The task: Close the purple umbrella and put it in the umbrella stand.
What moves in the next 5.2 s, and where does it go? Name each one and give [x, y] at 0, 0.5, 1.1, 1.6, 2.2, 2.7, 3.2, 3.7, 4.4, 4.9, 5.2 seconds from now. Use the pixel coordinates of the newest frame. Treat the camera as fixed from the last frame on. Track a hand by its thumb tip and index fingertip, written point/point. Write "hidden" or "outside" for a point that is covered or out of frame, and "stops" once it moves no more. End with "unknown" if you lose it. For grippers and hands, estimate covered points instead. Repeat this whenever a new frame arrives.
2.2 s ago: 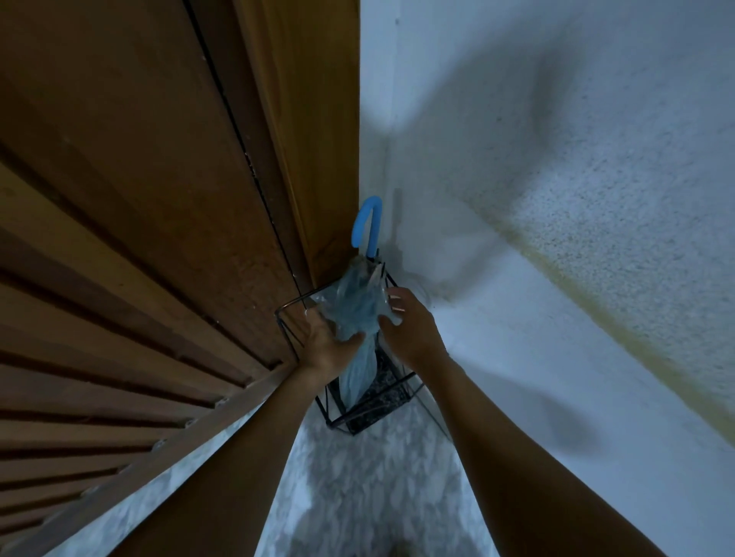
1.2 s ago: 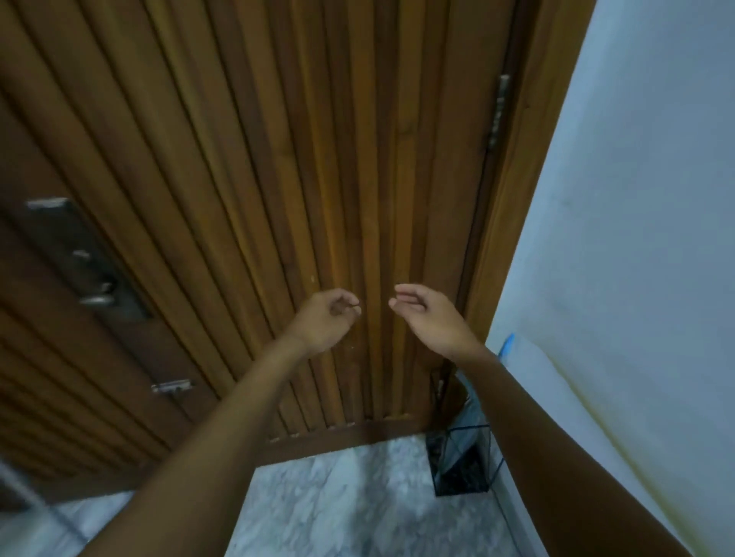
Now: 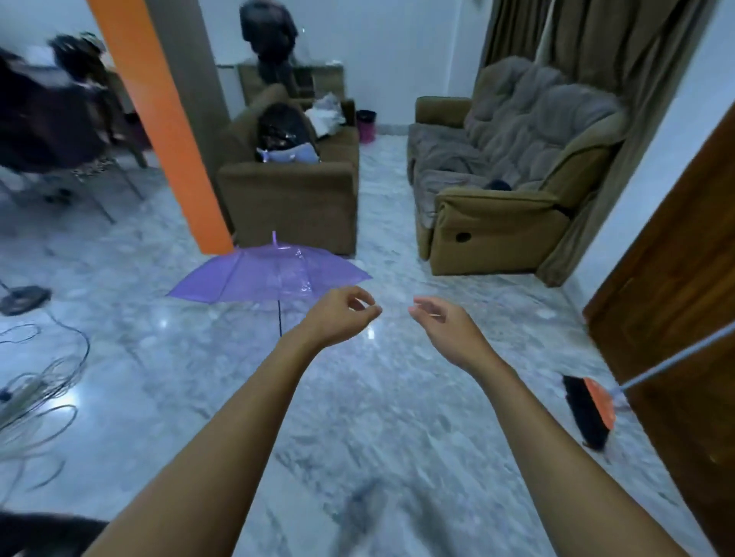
purple umbrella: [276, 277] [276, 277] [276, 277] [277, 264] [288, 265] [278, 266] [276, 267] [284, 262] [298, 247] [273, 257] [298, 250]
left hand: [384, 307]/[377, 309] [259, 294]/[260, 297] [270, 330]/[272, 330] [283, 306]/[278, 304] [302, 299]/[304, 303] [283, 274]/[289, 279] [284, 277]/[288, 281] [293, 276]/[295, 281] [305, 272]/[307, 280] [286, 269]/[288, 274] [309, 274]/[310, 280]
right hand: [409, 307]/[408, 299] [296, 293]/[298, 293] [290, 324]/[292, 324] [292, 318]/[295, 316] [306, 311]/[303, 315] [307, 306]/[308, 311] [306, 304]/[305, 307] [302, 298]/[303, 306] [308, 291]/[307, 298] [306, 304]/[308, 312] [310, 290]/[309, 299]

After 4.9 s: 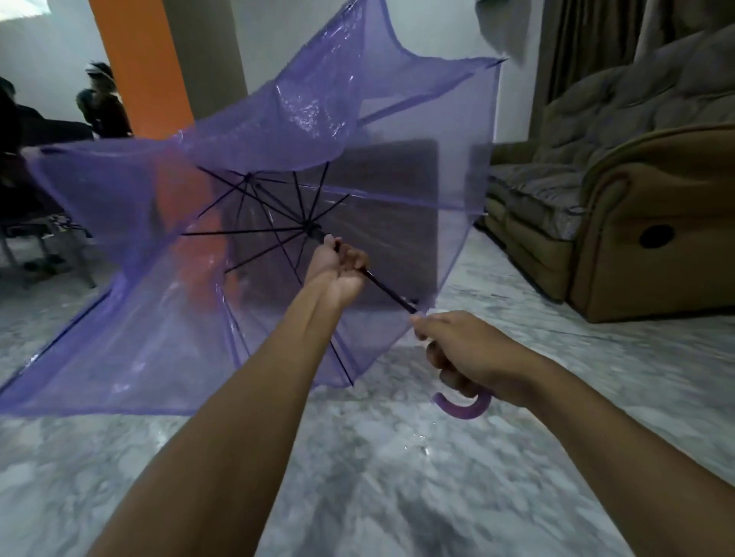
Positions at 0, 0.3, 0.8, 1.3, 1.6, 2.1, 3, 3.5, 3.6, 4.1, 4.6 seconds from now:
purple umbrella: [299, 218] [365, 196] [435, 185] [415, 198] [413, 197] [403, 189] [397, 199] [394, 167] [390, 159] [397, 150] [378, 180]
left hand: [332, 242]/[340, 248] [405, 234]/[415, 244] [462, 231]/[476, 244] [457, 238]/[473, 247] [449, 237]/[462, 249] [452, 232]/[468, 244] [422, 239]/[440, 248] [451, 208]/[481, 221] [449, 205]/[470, 219] [438, 191]/[464, 191] [410, 219]/[400, 216]
right hand: [412, 318]/[421, 346] [420, 270]/[418, 300] [460, 249]/[449, 267] [457, 258]/[462, 282] [452, 256]/[442, 280] [454, 250]/[443, 273] [436, 265]/[430, 287] [448, 229]/[450, 259] [449, 225]/[456, 254] [444, 227]/[450, 251] [422, 264]/[428, 279]

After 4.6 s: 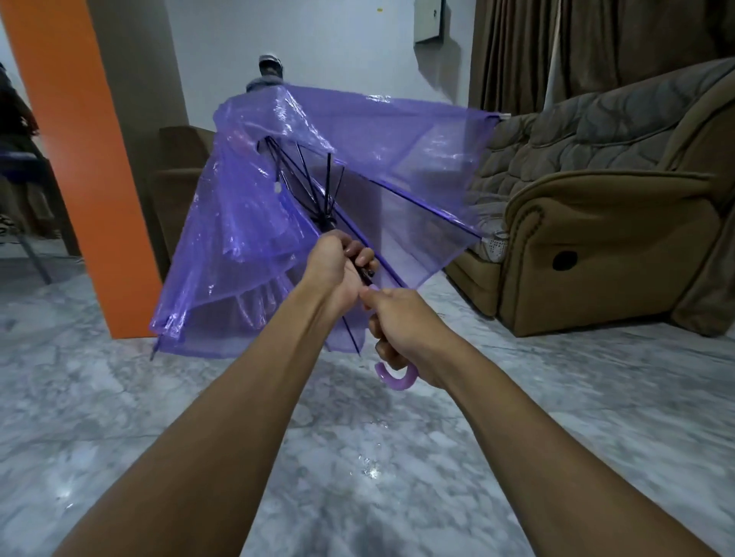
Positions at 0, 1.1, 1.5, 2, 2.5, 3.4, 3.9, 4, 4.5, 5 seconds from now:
purple umbrella: [322, 207] [341, 138] [335, 133] [357, 168] [337, 200] [522, 265] [519, 286] [527, 288] [578, 259] [576, 292]
left hand: [352, 248]/[343, 246] [387, 210]/[414, 239] [389, 209]/[422, 231] [375, 238]/[391, 255] [353, 246]/[362, 258] [437, 311]/[444, 326] [439, 337]/[440, 333] [443, 348]/[451, 337] [463, 349]/[468, 366] [460, 352]/[469, 347]
right hand: [363, 293]/[369, 308] [401, 244]/[397, 281] [399, 233]/[378, 261] [382, 269]/[369, 287] [383, 283]/[362, 296] [441, 298]/[447, 302] [448, 288]/[449, 306] [458, 305]/[453, 314] [491, 283]/[488, 287] [480, 286]/[483, 299]

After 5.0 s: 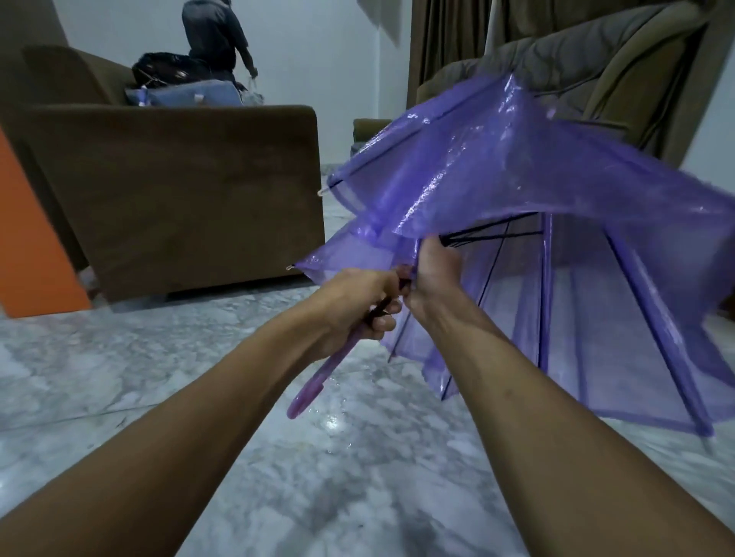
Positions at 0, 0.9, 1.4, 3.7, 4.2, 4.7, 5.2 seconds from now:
purple umbrella: [505, 230] [549, 221] [592, 208] [415, 191] [387, 186] [397, 175] outside
left hand: [394, 297]/[403, 292] [334, 377]/[320, 393] [360, 332]/[342, 359] [326, 257]/[333, 273] [321, 253]/[330, 273] [358, 246]/[363, 253] outside/[416, 20]
right hand: [415, 230]/[417, 243] [470, 230]/[469, 251] [531, 215]/[522, 230] [344, 254]/[341, 271] [345, 254]/[329, 269] [356, 258]/[351, 259] [460, 36]/[445, 42]

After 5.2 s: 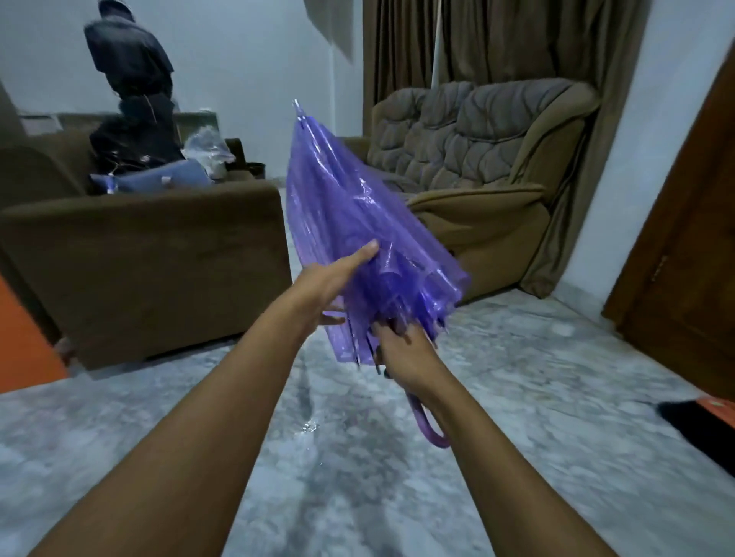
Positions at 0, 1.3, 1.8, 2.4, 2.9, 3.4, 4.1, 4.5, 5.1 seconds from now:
purple umbrella: [365, 247] outside outside outside outside outside outside outside outside
left hand: [382, 240]/[356, 274] outside outside outside outside outside outside outside outside
right hand: [382, 314]/[373, 318] outside outside outside outside outside outside outside outside

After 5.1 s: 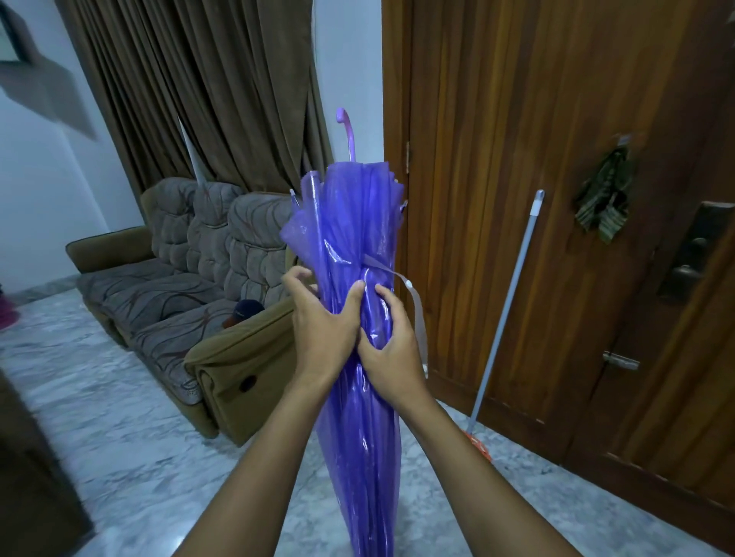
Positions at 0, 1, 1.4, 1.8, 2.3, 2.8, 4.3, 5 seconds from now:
purple umbrella: [356, 327] [349, 314] [343, 317] [347, 317] [341, 327] [347, 328] [341, 315] [362, 307]
left hand: [361, 282]/[321, 273] [364, 300]/[345, 260] [359, 299]/[332, 258] [356, 299]/[324, 243] [349, 304]/[306, 245] [339, 288]/[311, 241] [341, 300]/[323, 279] [351, 294]/[352, 264]
right hand: [355, 327]/[375, 284] [384, 307]/[365, 290] [362, 294]/[368, 319] [368, 282]/[380, 263] [379, 273]/[374, 276] [378, 282]/[376, 302] [369, 276]/[363, 284] [375, 267]/[377, 277]

